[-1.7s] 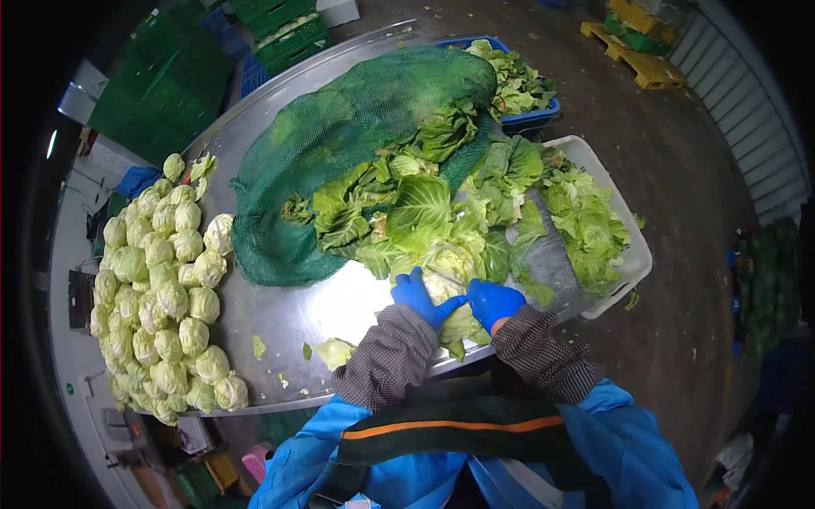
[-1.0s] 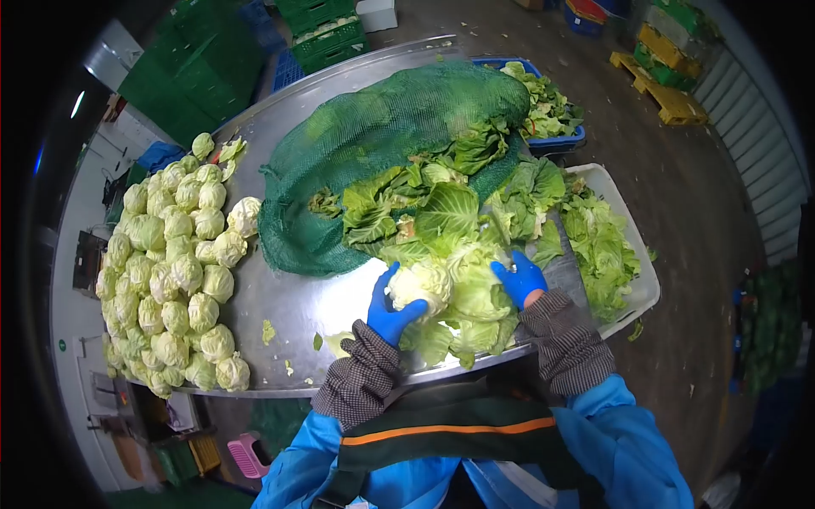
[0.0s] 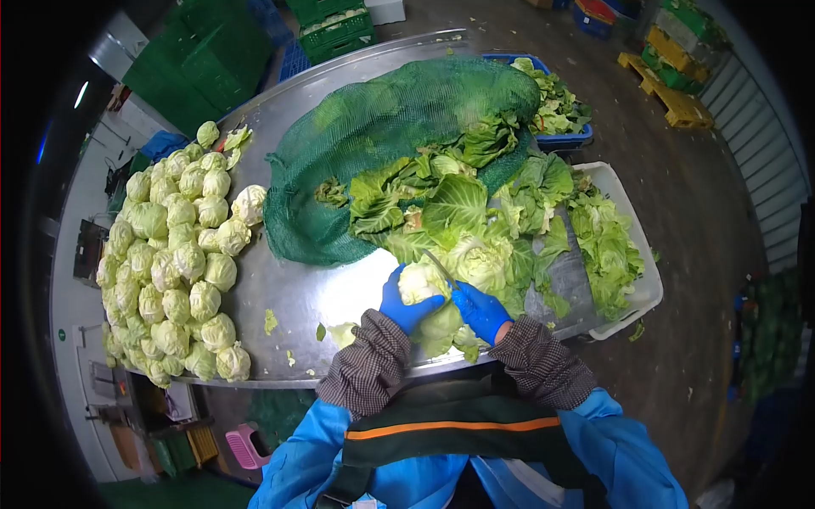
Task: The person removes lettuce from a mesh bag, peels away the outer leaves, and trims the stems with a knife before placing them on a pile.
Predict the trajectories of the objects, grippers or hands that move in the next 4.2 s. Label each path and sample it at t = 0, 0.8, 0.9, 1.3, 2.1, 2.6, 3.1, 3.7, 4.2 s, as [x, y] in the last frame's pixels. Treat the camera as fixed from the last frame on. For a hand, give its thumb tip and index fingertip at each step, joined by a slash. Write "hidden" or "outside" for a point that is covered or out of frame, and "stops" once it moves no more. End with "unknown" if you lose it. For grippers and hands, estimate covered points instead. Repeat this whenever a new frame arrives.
small knife: [442, 268] [454, 256] [457, 251] [471, 232] [480, 221] [412, 233] [368, 260] [365, 274] hidden
pale green lettuce head: [423, 285] [443, 275] [437, 280] [427, 280] [411, 253] [394, 277] [249, 259] hidden hidden
bunch of loose lettuce leaves: [494, 255] [494, 255] [494, 255] [494, 255] [494, 255] [494, 255] [494, 255] [487, 252] [576, 230]
left hand: [440, 301]/[408, 264] [457, 307]/[413, 257] [450, 308]/[412, 255] [436, 305]/[410, 256] [372, 248]/[436, 252] [361, 260]/[411, 250] [214, 255]/[245, 235] [204, 223]/[218, 220] [362, 169]/[353, 170]
right hand: [453, 300]/[454, 278] [465, 268]/[473, 264] [453, 267]/[466, 255] [460, 258]/[476, 243] [466, 262]/[484, 221] [412, 278]/[419, 248] [375, 292]/[378, 283] [383, 314]/[386, 267] [524, 240]/[530, 204]

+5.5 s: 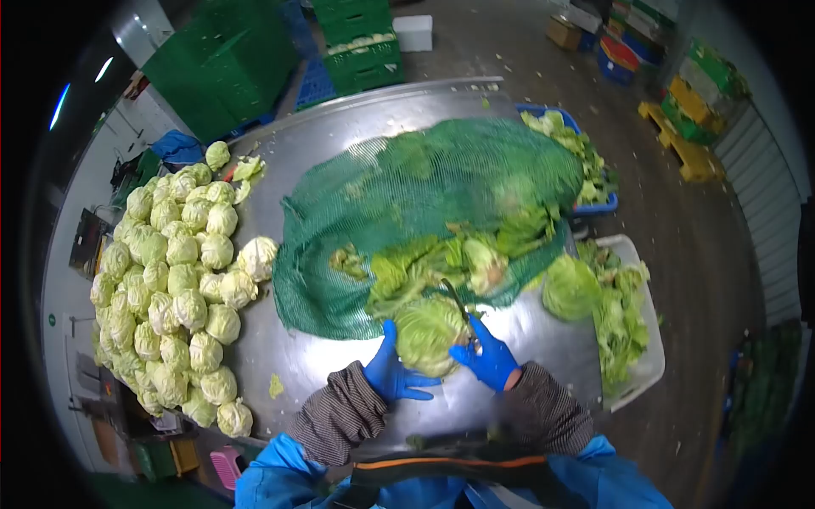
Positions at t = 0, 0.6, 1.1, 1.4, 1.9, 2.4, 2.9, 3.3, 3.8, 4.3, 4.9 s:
small knife: [460, 307] [483, 355] [479, 341] [461, 352] [481, 349] [501, 346] [485, 353] [472, 358] [495, 328] [481, 356] [507, 350]
pale green lettuce head: [429, 335] [459, 336] [459, 338] [427, 365] [453, 375] [446, 404] [460, 373] [460, 368] [436, 390] [433, 384] [486, 374]
left hand: [388, 322]/[433, 344] [479, 363]/[429, 313] [470, 371]/[426, 315] [433, 363]/[408, 335] [451, 379]/[420, 354] [438, 418]/[442, 378] [469, 394]/[435, 342] [472, 388]/[434, 337] [441, 419]/[408, 365] [443, 410]/[398, 370] [498, 402]/[466, 341]
right hand: [453, 352]/[470, 313] [489, 370]/[492, 364] [477, 356]/[480, 350] [460, 373]/[467, 362] [472, 389]/[483, 367] [505, 356]/[513, 341] [472, 394]/[486, 359] [493, 381]/[495, 375] [478, 354]/[492, 343] [470, 369]/[489, 348] [510, 384]/[513, 368]

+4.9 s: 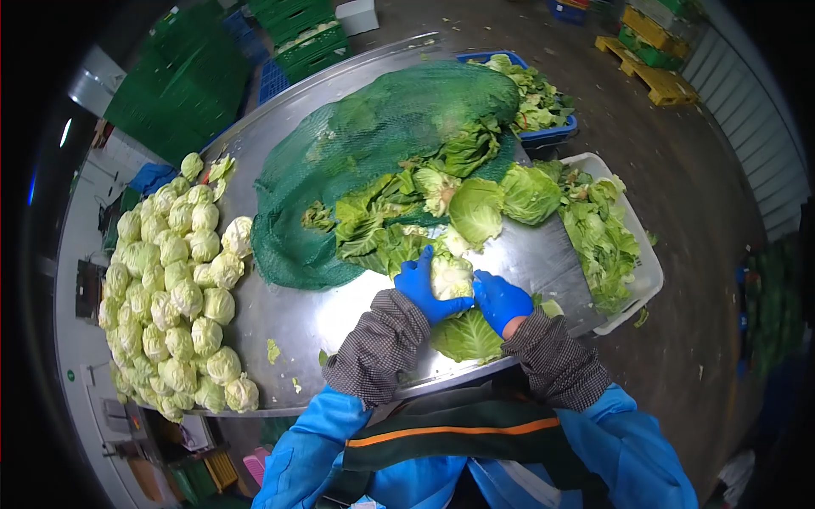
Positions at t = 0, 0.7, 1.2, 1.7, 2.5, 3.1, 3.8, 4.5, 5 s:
small knife: [469, 258] [497, 251] hidden hidden hidden [487, 291] [515, 276] hidden hidden
pale green lettuce head: [448, 280] [464, 278] [442, 297] [439, 329] [473, 290] [478, 291] [449, 314] [457, 324] [445, 319]
left hand: [466, 306]/[424, 253] [487, 305]/[428, 258] [445, 300]/[412, 278] [442, 362]/[425, 300] [477, 317]/[456, 263] [493, 313]/[454, 269] [459, 328]/[427, 288] [462, 354]/[444, 292] [439, 291]/[434, 283]
right hand: [477, 288]/[479, 274] [502, 272]/[508, 268] [452, 296]/[467, 273] [471, 282]/[477, 264] [481, 308]/[490, 269] [511, 299]/[514, 296] [511, 282]/[518, 273] [454, 314]/[468, 290] [492, 285]/[511, 260]

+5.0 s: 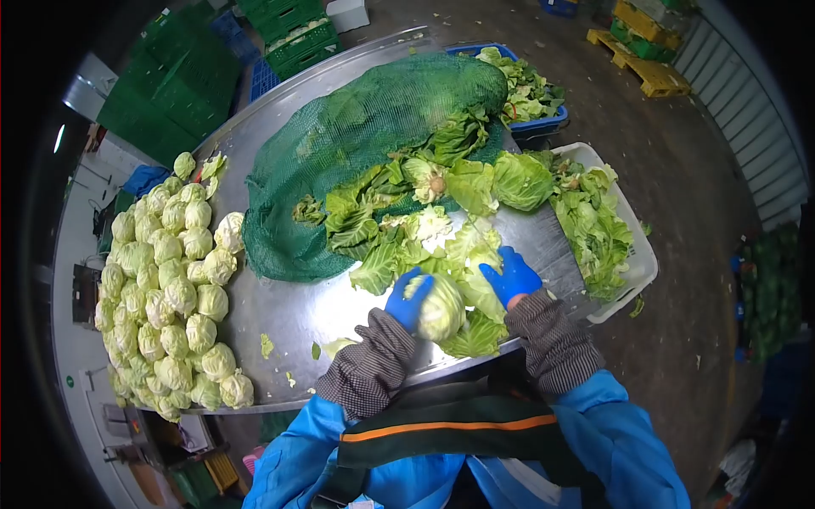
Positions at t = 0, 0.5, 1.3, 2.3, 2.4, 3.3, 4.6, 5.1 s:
small knife: hidden [473, 245] [480, 232] hidden hidden [466, 263] hidden [470, 224]
pale green lettuce head: [436, 307] [463, 279] [470, 259] [429, 254] [444, 246] [456, 269] [416, 269] [453, 270]
left hand: [428, 279]/[424, 272] [474, 309]/[450, 248] [484, 289]/[447, 230] [391, 240]/[443, 235] [398, 238]/[444, 241] [471, 302]/[429, 247] [385, 257]/[422, 251] [420, 288]/[382, 238]
right hand: [482, 272]/[502, 247] [473, 276]/[482, 251] [491, 255]/[505, 246] [464, 277]/[493, 225] [458, 282]/[485, 222] [483, 295]/[488, 291] [461, 267]/[483, 222] [489, 244]/[462, 265]

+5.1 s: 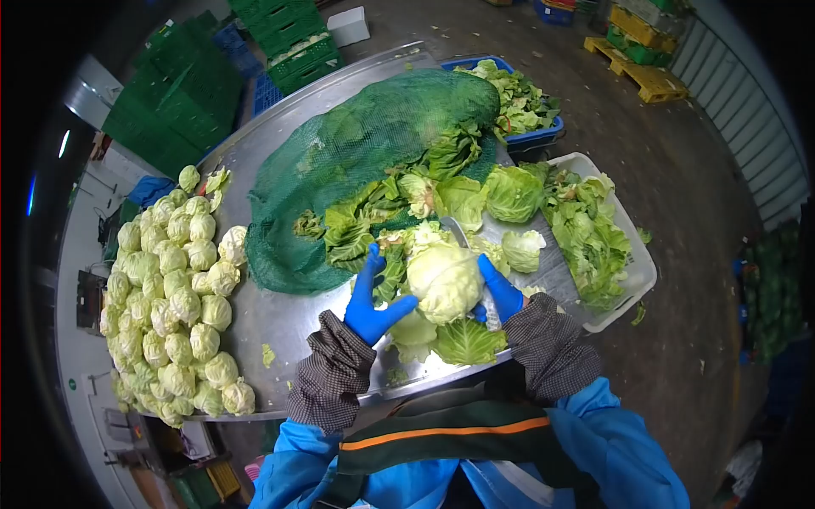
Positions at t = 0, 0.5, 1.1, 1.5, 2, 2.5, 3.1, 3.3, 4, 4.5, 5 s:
small knife: [461, 238] [431, 243] [396, 268] [396, 291] [423, 268] hidden hidden hidden [360, 251] [350, 274] hidden
pale green lettuce head: [444, 282] [407, 281] [372, 285] [392, 295] [408, 289] [383, 304] [370, 295] [386, 299] [290, 303] [126, 310] hidden
left hand: [411, 300]/[374, 252] [364, 267]/[409, 264] [390, 332]/[329, 269] [412, 309]/[363, 275] [428, 307]/[377, 270] [396, 315]/[361, 288] [348, 289]/[379, 271] [335, 277]/[390, 268] [254, 295]/[279, 273] [116, 335]/[127, 309] [190, 254]/[217, 244]
right hand: [480, 257]/[454, 277] [436, 276]/[436, 254] [413, 274]/[389, 297] [423, 314]/[431, 309] [434, 284]/[440, 283] [428, 283]/[434, 274] [407, 299]/[433, 230] [402, 317]/[410, 260] [365, 285]/[369, 277] [357, 307]/[360, 300] [392, 319]/[388, 275]

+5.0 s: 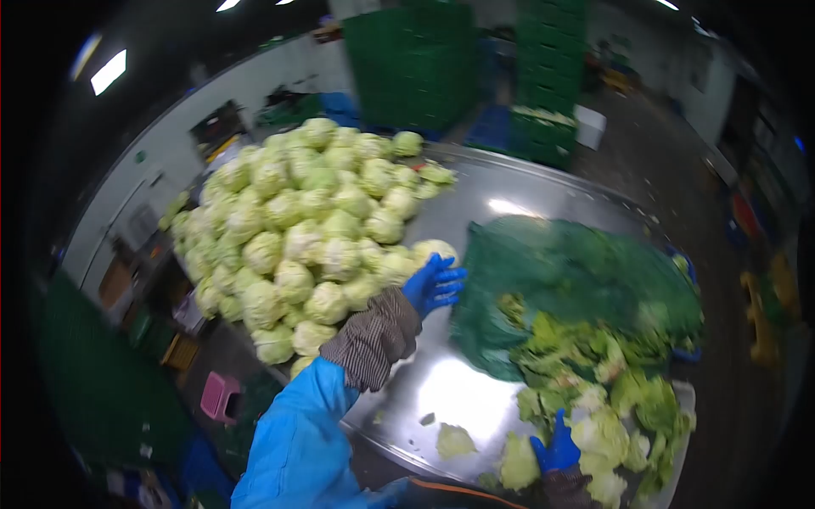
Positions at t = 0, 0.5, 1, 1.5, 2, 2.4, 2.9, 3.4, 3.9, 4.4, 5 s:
leafy green lettuce head: hidden [604, 251] [612, 245] [609, 254] [606, 403] [613, 409] [608, 419] [573, 426] [579, 435] [587, 445] [593, 449]
green mesh bag: [573, 284] [585, 291] [592, 278] [598, 287] [592, 296] stops
bunch of pale lettuce leaves: [601, 439] [658, 435] [644, 456] stops
left hand: [434, 252]/[453, 262] [581, 337]/[574, 337] [597, 262]/[589, 243] [598, 273]/[588, 254] [590, 431]/[589, 380] [600, 435]/[598, 383] [593, 433]/[587, 393] [560, 422]/[550, 400] [568, 423]/[554, 402] [573, 453]/[583, 418] [573, 460]/[593, 424]
right hand: [535, 442]/[564, 412] [659, 424]/[681, 410] [602, 342]/[603, 336] [605, 369]/[607, 360] [600, 431]/[602, 419] [604, 442]/[604, 440] [596, 429]/[597, 425] [598, 432]/[603, 430] [590, 444]/[597, 439] [596, 450]/[602, 443] [584, 456]/[601, 438]

